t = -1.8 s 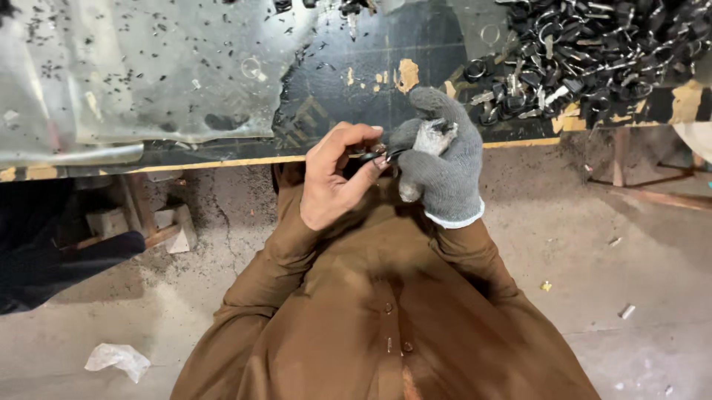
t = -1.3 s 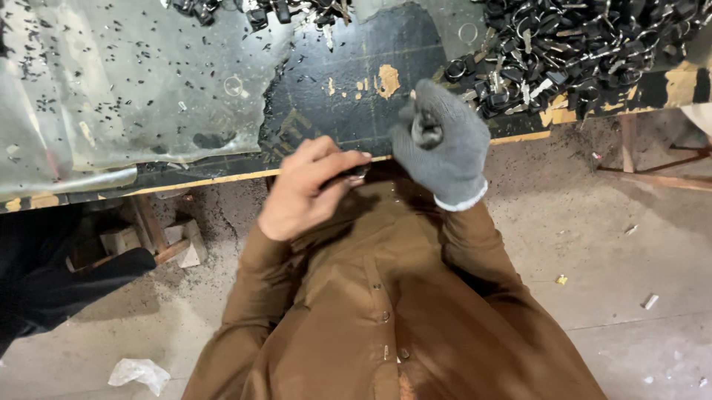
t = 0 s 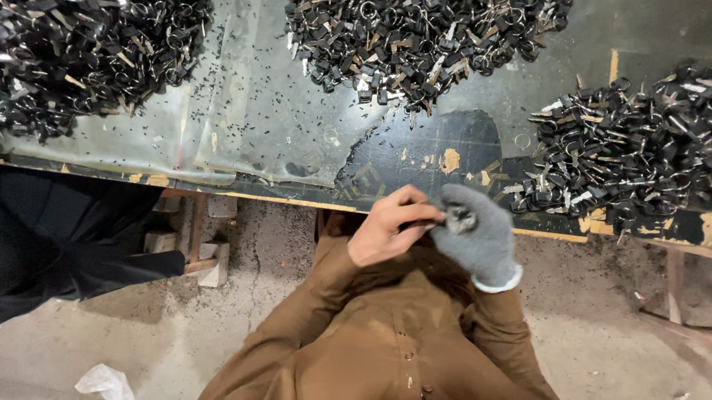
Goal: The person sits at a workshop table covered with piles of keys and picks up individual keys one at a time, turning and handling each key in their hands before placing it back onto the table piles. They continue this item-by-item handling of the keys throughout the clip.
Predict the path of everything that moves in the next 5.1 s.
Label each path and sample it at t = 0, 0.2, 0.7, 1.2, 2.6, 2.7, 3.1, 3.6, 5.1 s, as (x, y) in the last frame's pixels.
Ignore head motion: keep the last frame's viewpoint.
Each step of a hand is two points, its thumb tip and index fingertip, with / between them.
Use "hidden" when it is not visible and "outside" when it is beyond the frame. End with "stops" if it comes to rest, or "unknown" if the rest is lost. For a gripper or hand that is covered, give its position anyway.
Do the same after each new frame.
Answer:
black-headed keys on a ring: (434, 222) (456, 174) (433, 166) (429, 173) (441, 166) (437, 164) (440, 166) (436, 162) (416, 167)
tape-wrapped hand tool: (459, 220) (478, 183) (447, 185) (434, 186) (428, 186) (435, 182) (436, 180) (438, 177) hidden
left hand: (420, 224)/(437, 210) (434, 185)/(453, 169) (424, 178)/(428, 168) (416, 185)/(424, 176) (421, 184)/(423, 176) (423, 180)/(424, 172) (421, 180)/(423, 173) (421, 175)/(421, 169) (405, 195)/(407, 165)
right hand: (439, 218)/(448, 186) (459, 183)/(475, 169) (439, 190)/(452, 165) (434, 193)/(437, 176) (423, 182)/(431, 177) (427, 181)/(435, 171) (423, 181)/(433, 179) (429, 178)/(435, 168) (414, 195)/(412, 171)

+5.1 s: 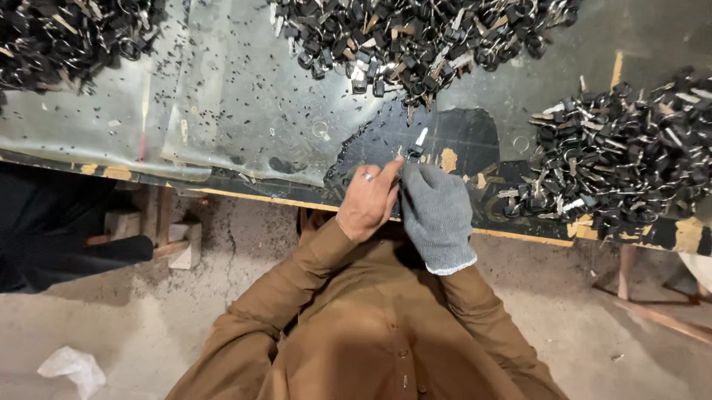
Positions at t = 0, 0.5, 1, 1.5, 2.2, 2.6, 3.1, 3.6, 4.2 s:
black-headed keys on a ring: (407, 158) (409, 180) (421, 237) (416, 173) (417, 272) hidden hidden hidden hidden
tape-wrapped hand tool: hidden hidden (451, 220) (423, 200) (476, 208) (477, 201) (470, 199) (459, 203) (446, 217)
black-headed keys on a ring: hidden hidden hidden hidden hidden hidden (506, 134) (431, 207) (431, 212)
left hand: (393, 186)/(398, 157) (386, 194)/(397, 166) (416, 233)/(416, 219) (401, 182)/(402, 172) (399, 250)/(411, 246) (521, 131)/(569, 128) (505, 137)/(512, 121) (428, 218)/(422, 204) (407, 212)/(425, 200)
right hand: (406, 190)/(405, 165) (429, 198)/(434, 170) (431, 215)/(456, 178) (420, 204)/(431, 181) (471, 206)/(495, 171) (456, 204)/(499, 167) (440, 200)/(487, 169) (436, 208)/(451, 175) (429, 204)/(443, 182)

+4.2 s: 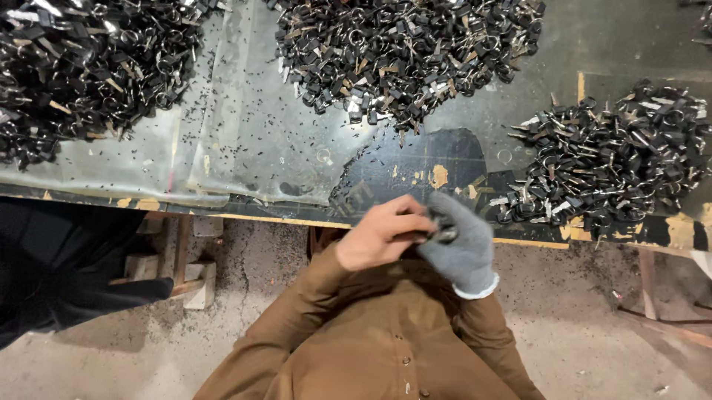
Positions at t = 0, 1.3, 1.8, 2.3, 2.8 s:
tape-wrapped hand tool: (444, 231) (434, 200) (422, 190) (420, 188) (417, 194)
black-headed keys on a ring: (429, 228) (423, 184) (421, 169) (418, 182) (406, 186)
left hand: (407, 229)/(422, 216) (409, 197)/(413, 190) (399, 186)/(410, 165) (400, 194)/(406, 175) (400, 213)/(399, 185)
right hand: (427, 220)/(438, 199) (425, 203)/(433, 185) (421, 201)/(423, 178) (420, 201)/(420, 182) (417, 206)/(421, 178)

